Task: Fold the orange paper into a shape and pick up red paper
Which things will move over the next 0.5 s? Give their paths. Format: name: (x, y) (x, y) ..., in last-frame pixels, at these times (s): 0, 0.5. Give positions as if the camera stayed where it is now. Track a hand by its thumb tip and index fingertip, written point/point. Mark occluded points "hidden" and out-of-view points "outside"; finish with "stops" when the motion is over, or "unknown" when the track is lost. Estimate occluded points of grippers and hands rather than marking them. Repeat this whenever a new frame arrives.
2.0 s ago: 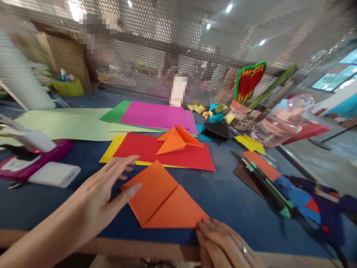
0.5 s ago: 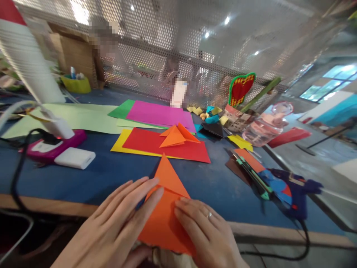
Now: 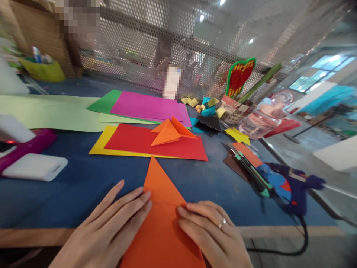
orange paper sheet with a pointed fold: (162, 220) (164, 187)
left hand: (126, 237)/(152, 209) (149, 195)/(145, 199)
right hand: (174, 232)/(174, 208) (174, 200)/(179, 192)

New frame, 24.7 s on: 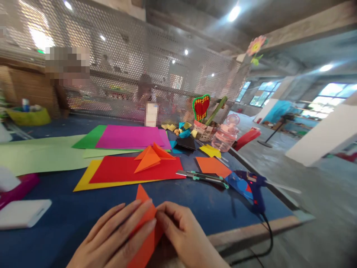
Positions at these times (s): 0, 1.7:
right hand: (152, 210)/(148, 225) (138, 252)/(145, 225)

